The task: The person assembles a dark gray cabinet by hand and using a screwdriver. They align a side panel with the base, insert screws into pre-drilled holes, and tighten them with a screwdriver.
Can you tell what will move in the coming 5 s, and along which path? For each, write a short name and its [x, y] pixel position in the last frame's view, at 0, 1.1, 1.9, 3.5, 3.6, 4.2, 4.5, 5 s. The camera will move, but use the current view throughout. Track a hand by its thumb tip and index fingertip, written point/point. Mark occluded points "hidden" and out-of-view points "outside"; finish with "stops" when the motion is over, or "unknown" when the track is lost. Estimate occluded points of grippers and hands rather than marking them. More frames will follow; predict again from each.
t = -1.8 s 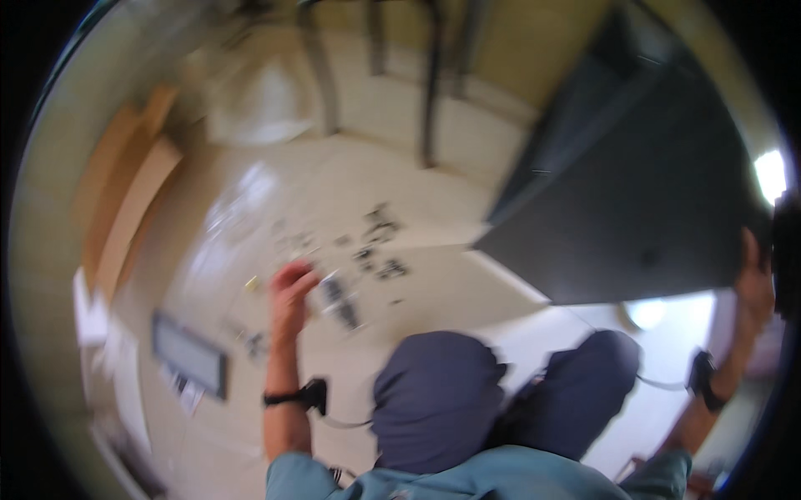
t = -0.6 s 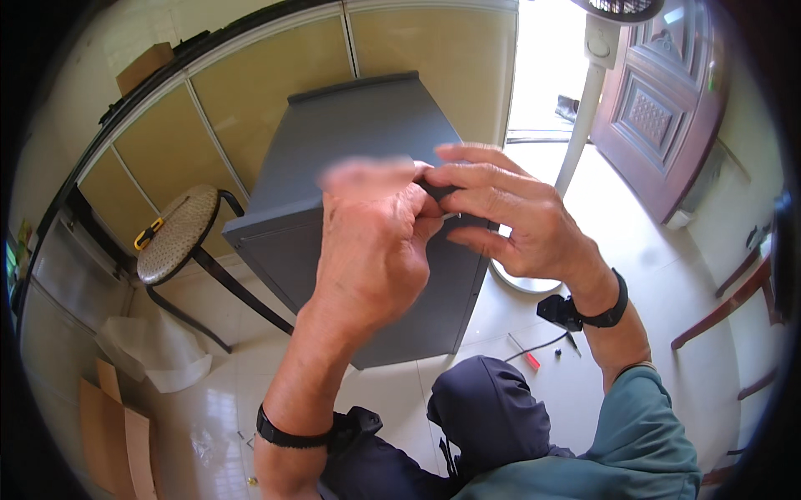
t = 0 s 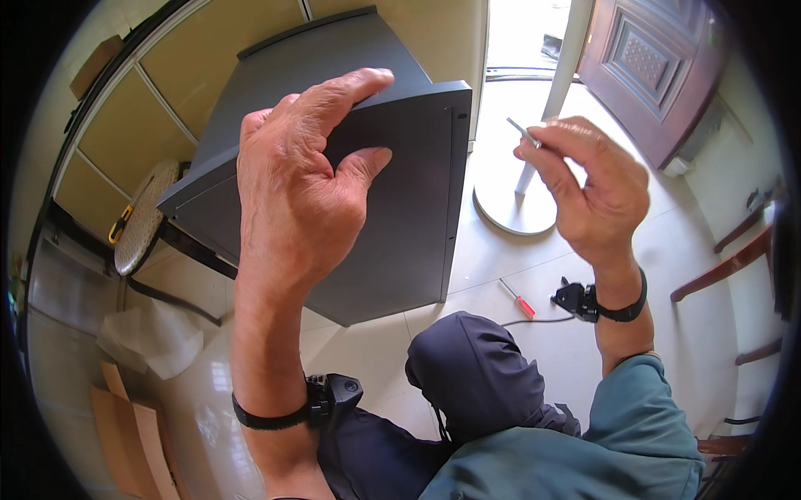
dark gray cabinet end panel: [382, 225] [389, 211] [394, 206] [425, 215] [428, 217] [437, 176] [430, 178] [421, 174]
dark gray cabinet body: [307, 72] [307, 72] [307, 72] [307, 72] [307, 72] [330, 121] [328, 122] [327, 115]
silver screw: [522, 131] [469, 137] [464, 141] [437, 164] [437, 164] [431, 162] stops
left hand: [380, 155]/[382, 105] [370, 163]/[376, 100] [377, 162]/[374, 110] [406, 187]/[328, 140] [404, 189]/[327, 142] [479, 210]/[377, 144] [481, 211]/[383, 157] [469, 199]/[375, 152]
right hand: [527, 152]/[534, 137] [468, 155]/[492, 163] [466, 155]/[478, 166] [445, 179]/[457, 176] [451, 166]/[456, 174] [420, 93]/[412, 151] [426, 83]/[411, 129] [429, 70]/[406, 114]

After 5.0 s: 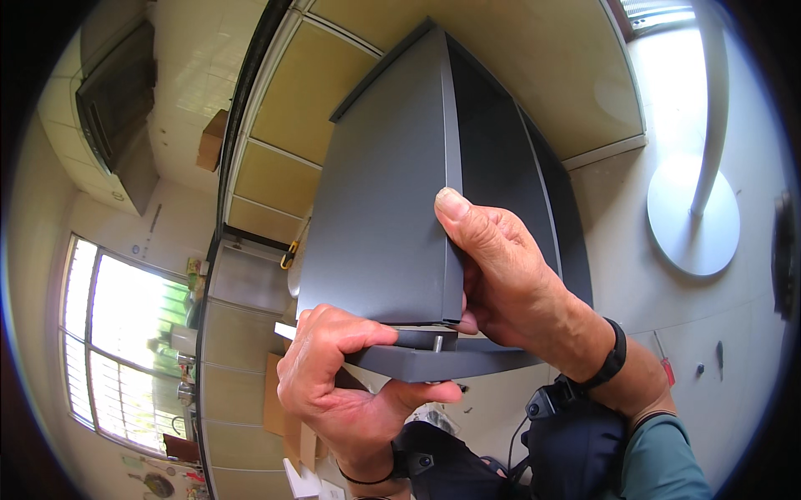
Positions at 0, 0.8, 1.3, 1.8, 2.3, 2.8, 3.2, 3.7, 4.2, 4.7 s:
dark gray cabinet end panel: [419, 362] [419, 357] [414, 353] [416, 346] [418, 336] [457, 347] [452, 364] [461, 374] [451, 379] [415, 361]
dark gray cabinet body: [419, 187] [416, 188] [414, 188] [417, 185] [414, 179] [410, 170] [407, 168] [401, 172] [398, 167] [375, 180]
silver screw: [438, 345] [434, 338] [435, 333] [435, 330] [433, 354] [444, 335] [452, 326] [451, 320] [441, 330] [454, 330]
left hand: [474, 391]/[380, 335] [474, 387]/[378, 328] [469, 378]/[379, 328] [474, 380]/[376, 321] [465, 360]/[384, 311] [455, 339]/[395, 305] [458, 325]/[397, 305] [485, 325]/[426, 339] [443, 321]/[411, 325] [408, 313]/[352, 281]
right hand: [451, 183]/[429, 265] [447, 182]/[436, 270] [445, 185]/[441, 267] [446, 186]/[445, 265] [445, 187]/[440, 264] [441, 185]/[452, 260] [467, 179]/[479, 248] [462, 178]/[478, 239] [457, 180]/[473, 245] [464, 179]/[471, 231]

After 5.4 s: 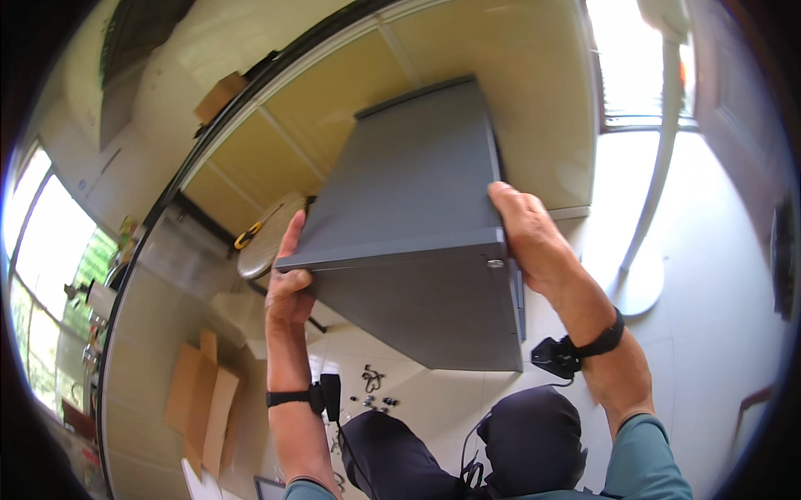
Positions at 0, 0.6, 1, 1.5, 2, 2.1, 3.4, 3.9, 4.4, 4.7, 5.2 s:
dark gray cabinet end panel: [419, 306] [424, 307] [385, 276] [365, 297] [432, 276] [432, 276] [408, 296] [398, 301] [387, 310] [384, 311] [375, 317]
dark gray cabinet body: [413, 175] [415, 175] [415, 151] stops
silver screw: [496, 264] [496, 264] [496, 264] [496, 264] [496, 264] [496, 264] [511, 241] [498, 246] [510, 252] [511, 239] [516, 242]
red-handled screwdriver: [596, 372] [596, 372] [596, 372] [581, 381] [629, 324] [645, 314] [515, 331] [492, 345] [489, 347] [465, 343] [476, 346]
left hand: [305, 277]/[304, 217] [296, 276]/[296, 246] [246, 252]/[264, 226] [235, 255]/[251, 234] [306, 252]/[306, 233] [313, 248]/[311, 232] [328, 247]/[316, 229] [327, 246]/[314, 230] [332, 247]/[320, 236] [332, 242]/[322, 225] [332, 245]/[319, 234]
right hand: [498, 182]/[482, 211] [497, 189]/[481, 231] [644, 304]/[635, 328] [589, 392]/[597, 390] [634, 331]/[638, 332] [647, 323]/[654, 315] [533, 350]/[530, 351] [514, 347]/[520, 346] [530, 339]/[548, 345] [547, 313]/[566, 333] [552, 330]/[573, 346]

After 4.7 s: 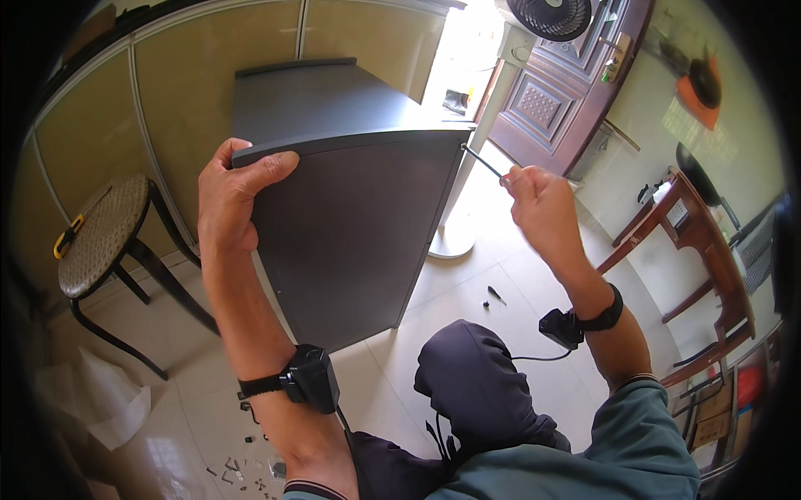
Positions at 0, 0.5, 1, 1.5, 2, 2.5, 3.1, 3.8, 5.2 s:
red-handled screwdriver: [503, 179] [504, 183] [502, 180] [506, 185] [506, 176] [497, 173] [489, 168] [476, 163] [501, 165]
left hand: [289, 157]/[256, 149] [291, 160]/[257, 157] [288, 160]/[253, 158] [283, 164]/[249, 161] [283, 163]/[249, 159] [285, 162]/[251, 158] [283, 163]/[248, 160] [286, 162]/[252, 156] [280, 165]/[243, 163]
right hand: [508, 174]/[515, 189] [506, 191]/[522, 194] [503, 177]/[503, 187] [501, 173]/[498, 189] [496, 167]/[496, 179] [487, 182]/[485, 178] [491, 182]/[481, 156] [499, 185]/[482, 163] [503, 172]/[512, 157]

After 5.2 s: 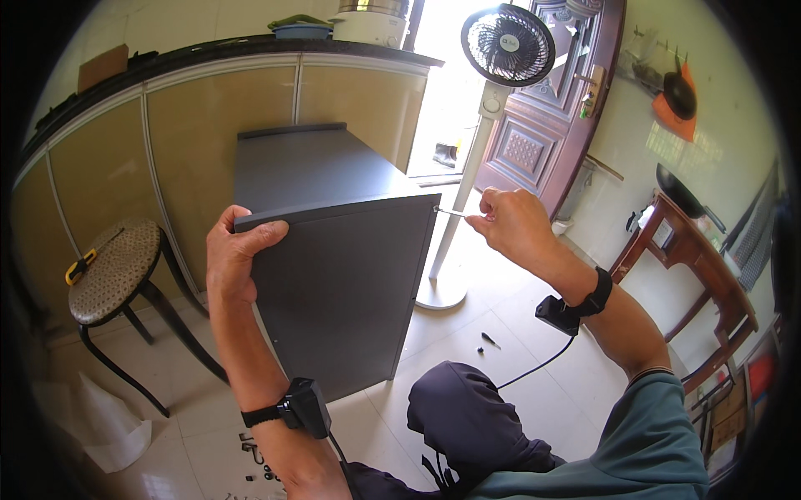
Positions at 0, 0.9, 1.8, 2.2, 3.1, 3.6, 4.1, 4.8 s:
dark gray cabinet end panel: [338, 294] [341, 287] [351, 275] [337, 292] [364, 296] [419, 241] [415, 233] [340, 280]
dark gray cabinet body: [313, 169] [313, 169] [313, 169] [313, 169] [323, 193] [325, 196] [312, 199] [293, 183]
red-handled screwdriver: [471, 217] [470, 228] [475, 232] [405, 246] [388, 182] [390, 184] [394, 183] [401, 162]
left hand: [282, 225]/[250, 222] [283, 223]/[251, 223] [258, 231]/[235, 225] [224, 250]/[210, 238] [274, 214]/[274, 219] [393, 246]/[371, 202] [286, 205]/[245, 183] [195, 199]/[215, 220]
right hand: [478, 222]/[486, 208] [477, 241]/[474, 224] [473, 238]/[468, 249] [409, 253]/[406, 263] [393, 173]/[389, 197] [391, 184]/[401, 207] [386, 180]/[388, 196] [391, 169]/[382, 182]

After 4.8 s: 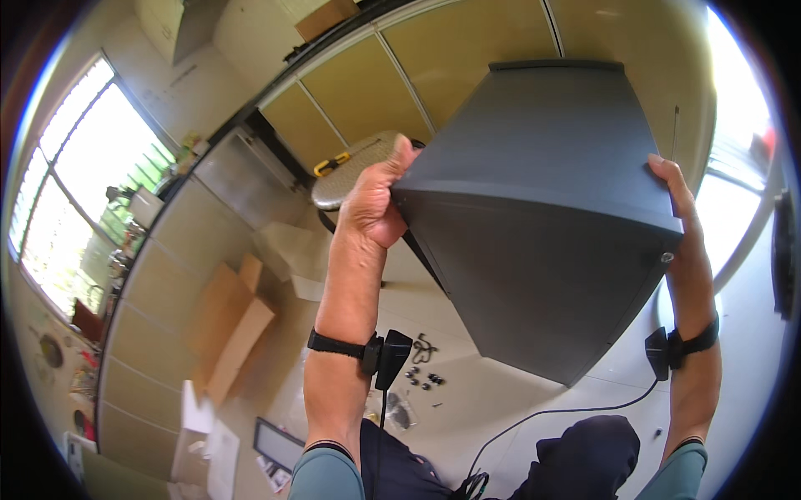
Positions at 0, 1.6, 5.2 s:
dark gray cabinet end panel: [532, 275] [546, 254] [482, 336]
dark gray cabinet body: [551, 131] [521, 75] [459, 298]
left hand: [402, 143]/[439, 159] [455, 207]/[452, 139] unknown
right hand: [659, 150]/[645, 166] [712, 149]/[701, 151] [375, 407]/[374, 407]

